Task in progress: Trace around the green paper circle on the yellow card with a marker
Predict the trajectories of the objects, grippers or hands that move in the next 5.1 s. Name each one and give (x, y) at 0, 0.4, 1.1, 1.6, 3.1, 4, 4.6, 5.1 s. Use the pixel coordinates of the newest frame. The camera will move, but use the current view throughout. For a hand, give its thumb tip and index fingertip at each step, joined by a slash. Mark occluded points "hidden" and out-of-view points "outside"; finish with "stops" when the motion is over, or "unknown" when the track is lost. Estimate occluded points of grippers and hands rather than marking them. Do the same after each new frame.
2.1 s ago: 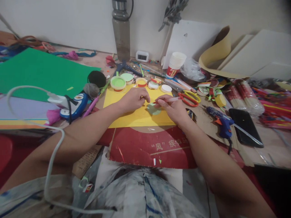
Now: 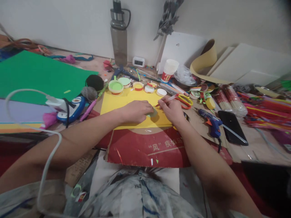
right hand: (158, 100)/(159, 105) (158, 101)/(158, 105) (157, 102)/(158, 107) (158, 103)/(160, 108) (159, 98)/(160, 104) (158, 95)/(155, 93) stops

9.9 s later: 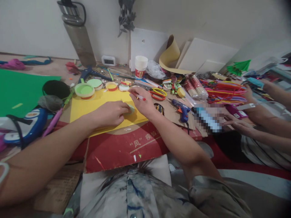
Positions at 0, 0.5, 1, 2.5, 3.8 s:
red and white marker pen: (138, 97) (139, 97) (138, 98) (135, 96) (135, 104)
right hand: (130, 93)/(129, 93) (130, 93)/(128, 93) (129, 94)/(128, 91) (135, 103)/(132, 100) (92, 130)/(83, 126)

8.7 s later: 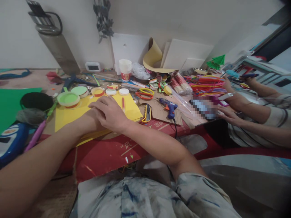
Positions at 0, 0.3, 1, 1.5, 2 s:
right hand: (95, 109)/(88, 107) (95, 109)/(88, 107) (95, 110)/(88, 107) (95, 112)/(87, 110) (103, 96)/(96, 96)

